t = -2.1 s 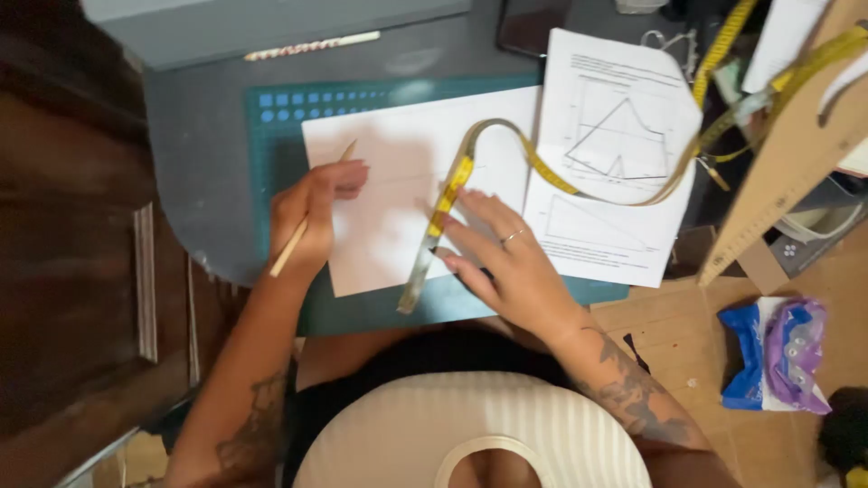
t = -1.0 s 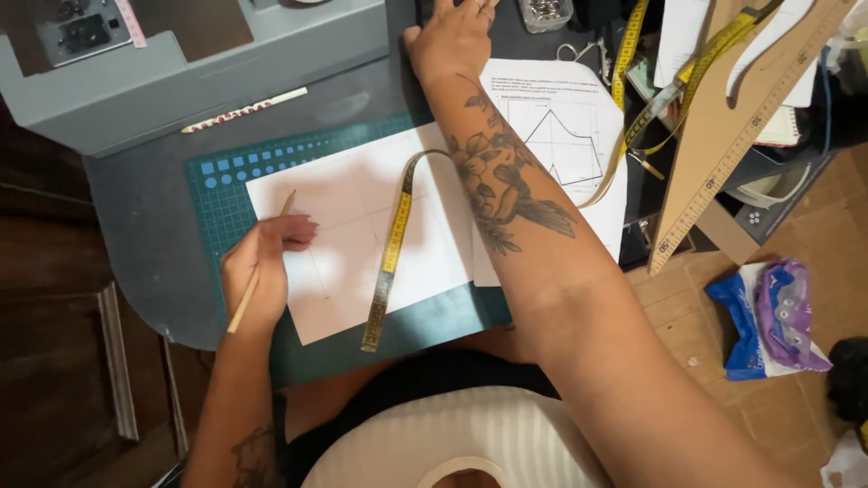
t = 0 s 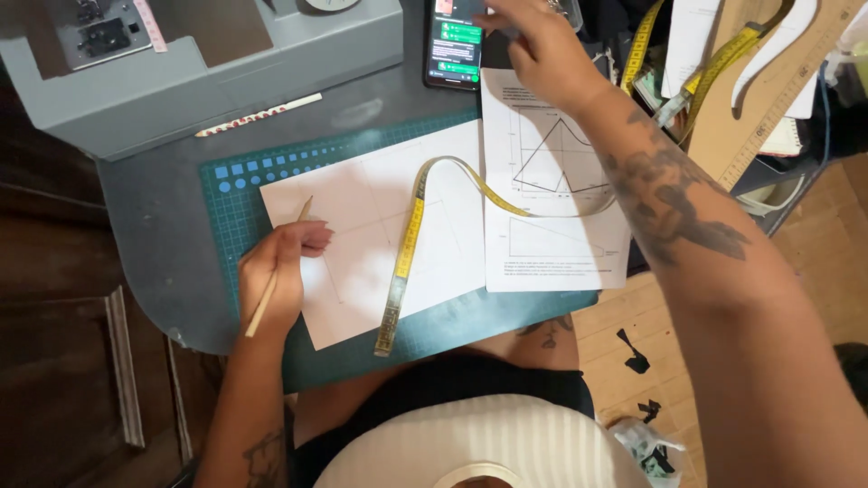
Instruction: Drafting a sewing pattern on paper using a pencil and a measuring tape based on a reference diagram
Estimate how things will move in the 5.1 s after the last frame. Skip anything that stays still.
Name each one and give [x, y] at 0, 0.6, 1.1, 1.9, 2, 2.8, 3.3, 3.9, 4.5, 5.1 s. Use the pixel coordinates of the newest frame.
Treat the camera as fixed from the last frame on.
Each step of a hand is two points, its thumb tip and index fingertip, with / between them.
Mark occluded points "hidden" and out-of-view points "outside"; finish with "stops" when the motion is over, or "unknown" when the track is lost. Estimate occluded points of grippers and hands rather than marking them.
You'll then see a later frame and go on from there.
plain wooden pencil: [278, 267] [275, 260] [257, 268] [274, 307] [294, 330] [256, 330] [270, 305] [280, 305] [287, 302] [275, 302]
yellow measuring tape: [479, 183] [479, 183] [489, 181] [466, 180] [465, 180] [447, 231] [432, 223] [421, 213] [412, 213] [411, 211]
left hand: [290, 231]/[324, 231] [288, 226]/[310, 214] [227, 243]/[292, 210] [306, 268]/[320, 263] [336, 298]/[333, 293] [299, 299]/[273, 311] [302, 279]/[290, 294] [313, 283]/[298, 296] [320, 284]/[302, 295] [309, 279]/[295, 292]
right hand: [525, 42]/outside [491, 345]/[466, 336] [395, 357]/[376, 329] [375, 321]/[374, 296] [374, 320]/[376, 295] [407, 325]/[390, 314] [408, 307]/[394, 298] [412, 298]/[402, 297] [408, 295]/[378, 291] [399, 305]/[371, 298]

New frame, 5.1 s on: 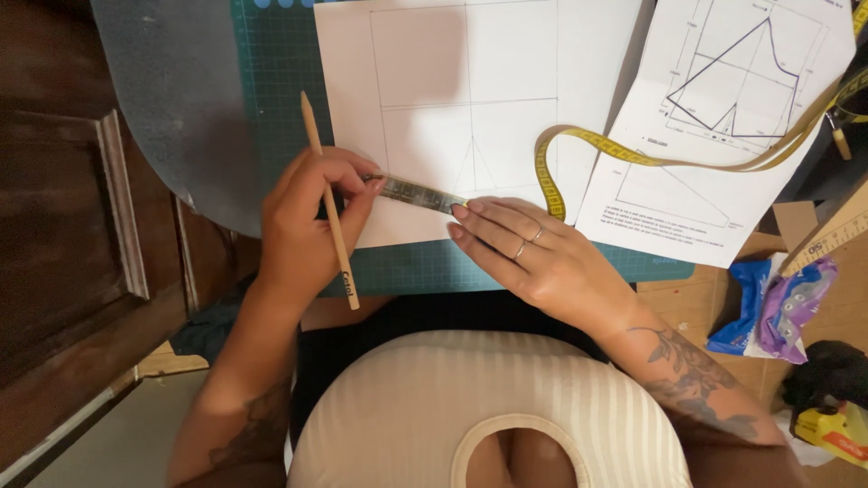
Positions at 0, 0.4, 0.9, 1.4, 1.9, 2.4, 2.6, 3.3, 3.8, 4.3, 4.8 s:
plain wooden pencil: [330, 201] [330, 200] [332, 199] [333, 198] [332, 196] [332, 195] [333, 197] [331, 208] [320, 216] [325, 285] [372, 284]
yellow measuring tape: [576, 131] [575, 131] [575, 130] [576, 130] [578, 129] [586, 130] [593, 131] [599, 135] [581, 142] [564, 144] [577, 140]
left hand: [375, 179]/[358, 195] [371, 178]/[356, 191] [375, 179]/[361, 187] [375, 180]/[361, 188] [373, 178]/[361, 187] [374, 174]/[362, 185] [378, 170]/[361, 185] [377, 175]/[362, 193] [371, 187]/[355, 195] [359, 227]/[350, 258] [414, 240]/[396, 256]
right hand: [484, 243]/[454, 226] [483, 236]/[455, 223] [475, 233]/[458, 221] [478, 231]/[458, 221] [469, 234]/[453, 221] [453, 243]/[452, 221] [456, 247]/[448, 227] [465, 247]/[455, 229] [439, 238]/[418, 216] [420, 219]/[410, 186] [428, 188]/[440, 135]

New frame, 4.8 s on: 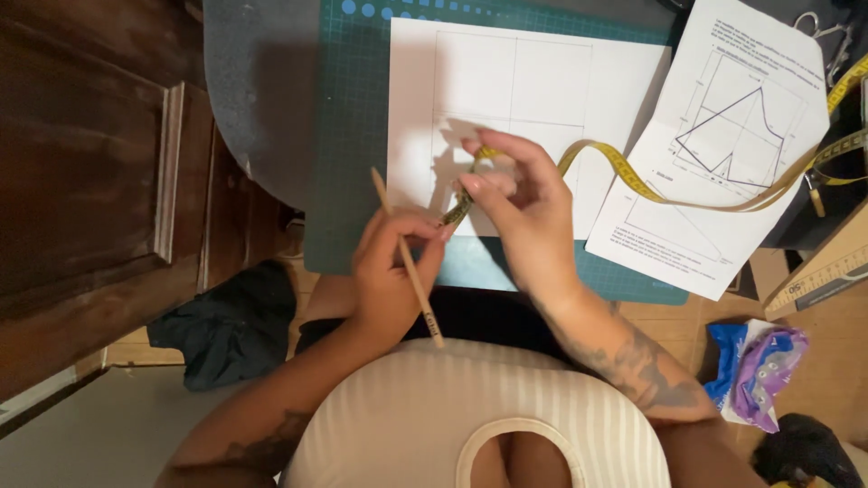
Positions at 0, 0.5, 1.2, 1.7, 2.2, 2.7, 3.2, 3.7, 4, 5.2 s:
plain wooden pencil: [407, 258] [426, 252] [431, 255] [431, 254] [430, 254] [429, 252] [313, 225] [334, 176] [330, 159] [345, 160]
yellow measuring tape: [606, 150] [601, 129] [597, 127] [586, 136] [558, 177] [574, 142] stops
left hand: [450, 224]/[434, 234] [447, 233]/[445, 227] [459, 243]/[439, 242] [459, 241]/[438, 243] [457, 240]/[438, 241] [456, 238]/[445, 229] [324, 202]/[359, 218] [385, 133]/[411, 135] [402, 145]/[417, 135] [406, 148]/[415, 174]
right hand: [469, 179]/[487, 135] [448, 128]/[454, 56] [441, 120]/[458, 53] [435, 127]/[460, 53] [422, 159]/[461, 67] [461, 193]/[456, 182] [460, 211]/[442, 197] [456, 219]/[440, 196] stops

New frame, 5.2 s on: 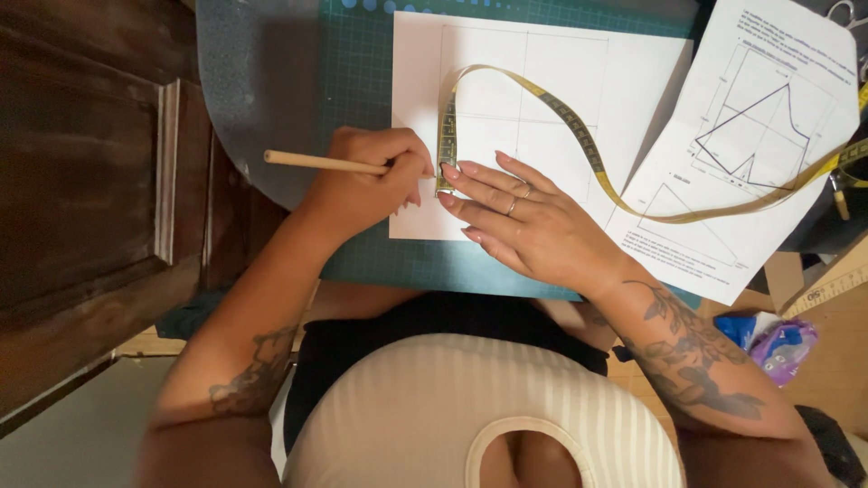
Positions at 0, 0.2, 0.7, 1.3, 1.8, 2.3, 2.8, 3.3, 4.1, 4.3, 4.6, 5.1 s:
plain wooden pencil: [350, 167] [349, 166] [322, 155] [438, 167] [467, 238] [403, 234] [403, 224] [402, 225] [408, 219] [406, 215] [414, 217] [402, 205]
yellow measuring tape: [589, 148] [590, 148] [595, 155] [605, 164] [638, 180] [636, 170] [631, 169] [631, 165] [622, 173] [621, 171] [620, 167] [619, 165]
left hand: [413, 153]/[423, 181] [415, 154]/[423, 181] [390, 136]/[421, 136] [482, 142]/[449, 147] [529, 221]/[505, 202] [461, 207]/[416, 215] [442, 189]/[407, 213] [444, 185]/[408, 212] [441, 180]/[407, 208] [435, 174]/[402, 204] [441, 178]/[414, 208] [429, 166]/[401, 195]
right hand: [464, 231]/[448, 208] [464, 233]/[448, 207] [465, 234]/[449, 207] [464, 250]/[449, 226] [542, 223]/[557, 199] [541, 241]/[535, 232] [539, 253]/[529, 244] [536, 266]/[514, 236] [492, 248]/[487, 246] [509, 248]/[504, 242] [534, 240]/[513, 226] [528, 236]/[506, 226]

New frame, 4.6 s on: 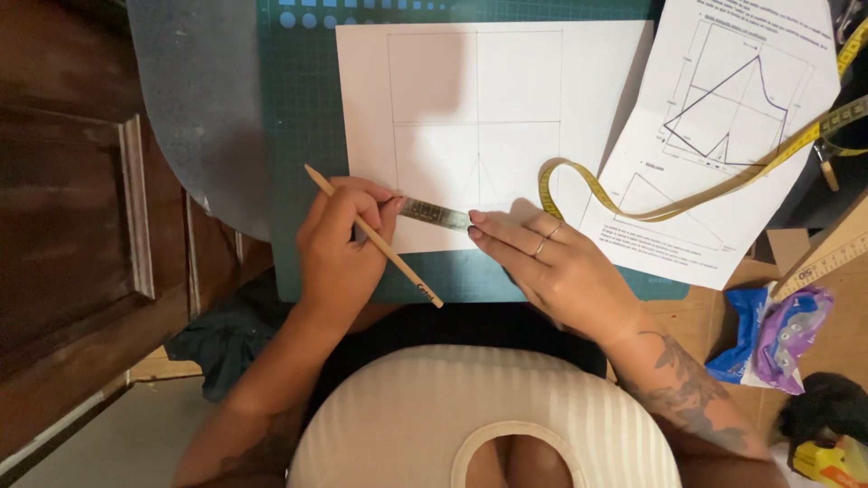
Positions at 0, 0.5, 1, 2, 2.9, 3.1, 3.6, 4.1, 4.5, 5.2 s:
plain wooden pencil: [373, 236] [360, 225] [358, 226] [360, 225] [361, 224] [362, 224] [356, 223] [340, 219] [251, 170] [339, 145]
left hand: [399, 193]/[371, 228] [385, 182]/[357, 216] [381, 182]/[351, 215] [383, 184]/[356, 217] [380, 183]/[358, 219] [378, 183]/[356, 220] [378, 184]/[353, 216] [376, 187]/[345, 209] [322, 141]/[355, 167] [388, 144]/[356, 179]
right hand: [495, 249]/[475, 236] [492, 244]/[470, 236] [492, 244]/[466, 236] [501, 242]/[467, 235] [469, 267]/[443, 230] [462, 270]/[437, 232] [448, 270]/[424, 214] [431, 258]/[384, 204] [424, 250]/[380, 205] [423, 249]/[382, 205]

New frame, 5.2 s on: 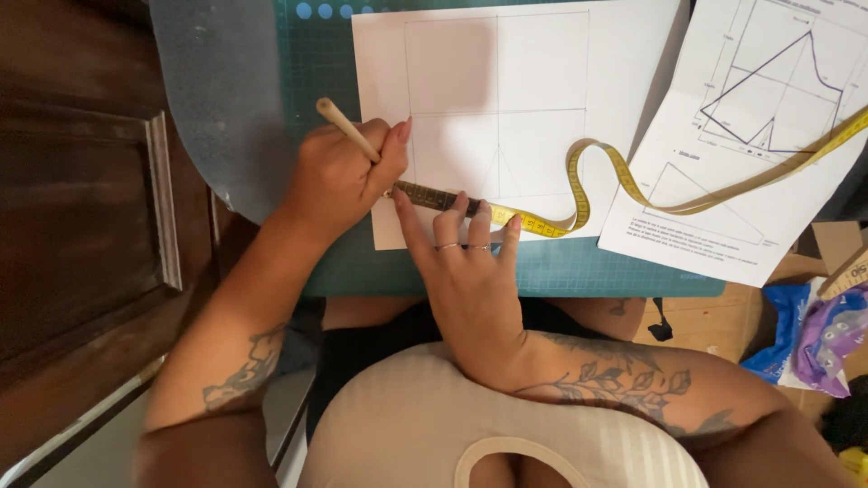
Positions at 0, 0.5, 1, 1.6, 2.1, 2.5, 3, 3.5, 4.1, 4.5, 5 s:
plain wooden pencil: [355, 136] [373, 146] [393, 158] [419, 163] [419, 154] [461, 168] [480, 192] [456, 188] [427, 177] [343, 215] [357, 294]
yellow measuring tape: [599, 144] [601, 143] [602, 144] [603, 144] [603, 145] [604, 145] [604, 146] [604, 146] [604, 143] [605, 145] [620, 149]
left hand: [405, 134]/[373, 170] [414, 136]/[385, 170] [426, 140]/[388, 176] [449, 150]/[405, 183] [481, 154]/[442, 187] [507, 170]/[451, 191] [521, 198]/[473, 196] [493, 190]/[447, 190] [462, 183]/[419, 183] [408, 196]/[417, 164] [406, 261]/[408, 248]
right hand: [441, 241]/[399, 196] [446, 241]/[400, 196] [443, 243]/[404, 197] [451, 239]/[413, 194] [445, 243]/[421, 204] [442, 245]/[417, 206] [443, 243]/[416, 202] [444, 242]/[415, 199] [448, 240]/[406, 193] [446, 255]/[413, 205] [542, 243]/[517, 216]

